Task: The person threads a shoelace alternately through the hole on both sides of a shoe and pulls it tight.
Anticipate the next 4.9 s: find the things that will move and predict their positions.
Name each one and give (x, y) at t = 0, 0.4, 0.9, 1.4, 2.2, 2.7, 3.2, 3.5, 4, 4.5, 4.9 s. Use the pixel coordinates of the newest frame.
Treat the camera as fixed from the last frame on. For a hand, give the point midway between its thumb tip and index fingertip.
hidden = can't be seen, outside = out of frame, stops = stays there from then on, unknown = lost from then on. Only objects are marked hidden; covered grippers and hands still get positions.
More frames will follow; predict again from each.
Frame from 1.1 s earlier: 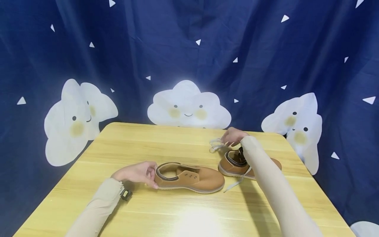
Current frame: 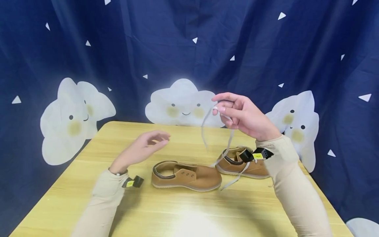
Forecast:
light gray shoelace: (225, 128) (222, 168) (228, 179) (222, 186) (205, 194) (200, 195) (196, 195) (193, 195) (202, 196) (201, 190) (201, 191)
left hand: (168, 141) (198, 156) (183, 170) (183, 170) (190, 181) (191, 161) (194, 167) (196, 168) (196, 160) (192, 164) (191, 162)
right hand: (214, 106) (199, 146) (214, 160) (213, 181) (192, 185) (194, 188) (191, 189) (189, 186) (194, 172) (198, 164) (197, 173)

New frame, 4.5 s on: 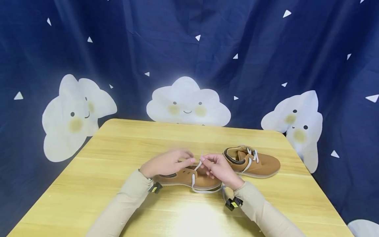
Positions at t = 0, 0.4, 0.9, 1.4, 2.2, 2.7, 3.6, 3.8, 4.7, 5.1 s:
light gray shoelace: (201, 190) (202, 190) (202, 191) (203, 191) (202, 189) (203, 187) (206, 184) (206, 184) (201, 182) (200, 182)
left hand: (193, 163) (192, 161) (193, 161) (195, 161) (193, 155) (188, 153) (187, 175) stops
right hand: (199, 163) (198, 172) (199, 170) (195, 170) (193, 160) (194, 152) (196, 145) (198, 143) (211, 138) (215, 137)

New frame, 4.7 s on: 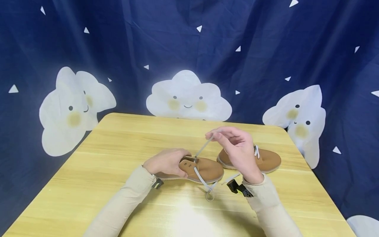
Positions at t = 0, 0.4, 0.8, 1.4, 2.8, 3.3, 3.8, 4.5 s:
light gray shoelace: (201, 180) (200, 180) (199, 180) (200, 180) (201, 182) (202, 184) (204, 187) (205, 190)
left hand: (188, 168) (189, 168) (188, 158) (187, 170) stops
right hand: (212, 134) (216, 133) (217, 136) (197, 160) (195, 173) (193, 174) (193, 174) (190, 175)

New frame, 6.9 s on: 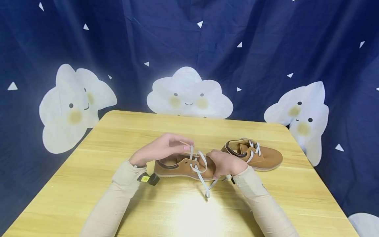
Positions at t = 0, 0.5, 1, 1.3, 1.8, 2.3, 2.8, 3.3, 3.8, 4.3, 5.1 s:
left hand: (190, 148) (189, 142) (186, 138) (181, 127) (168, 149) (168, 149) (176, 148) (183, 148) (191, 158) (173, 142) (177, 147)
right hand: (211, 172) (211, 172) (211, 172) (211, 172) (210, 171) (197, 156) (198, 156) (196, 156) (197, 162) (206, 160) (204, 166)

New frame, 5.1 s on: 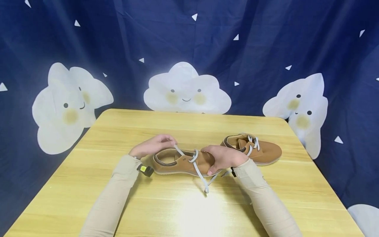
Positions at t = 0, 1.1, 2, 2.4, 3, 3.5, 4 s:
light gray shoelace: (196, 167) (197, 169) (198, 166) (195, 147) stops
left hand: (174, 145) (175, 133) (191, 147) (195, 155) (194, 150) stops
right hand: (203, 163) (199, 172) (194, 160) (196, 134) (196, 137) (194, 148) (195, 148)

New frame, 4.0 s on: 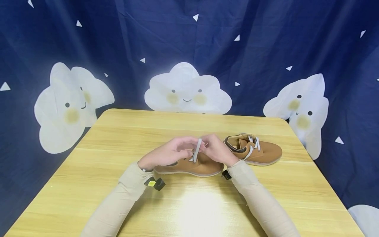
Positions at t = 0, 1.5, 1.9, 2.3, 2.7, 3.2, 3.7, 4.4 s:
light gray shoelace: (197, 149) (200, 158) stops
left hand: (197, 150) (185, 154) (184, 154) (185, 154) (185, 155) (185, 156) (189, 160) (189, 158)

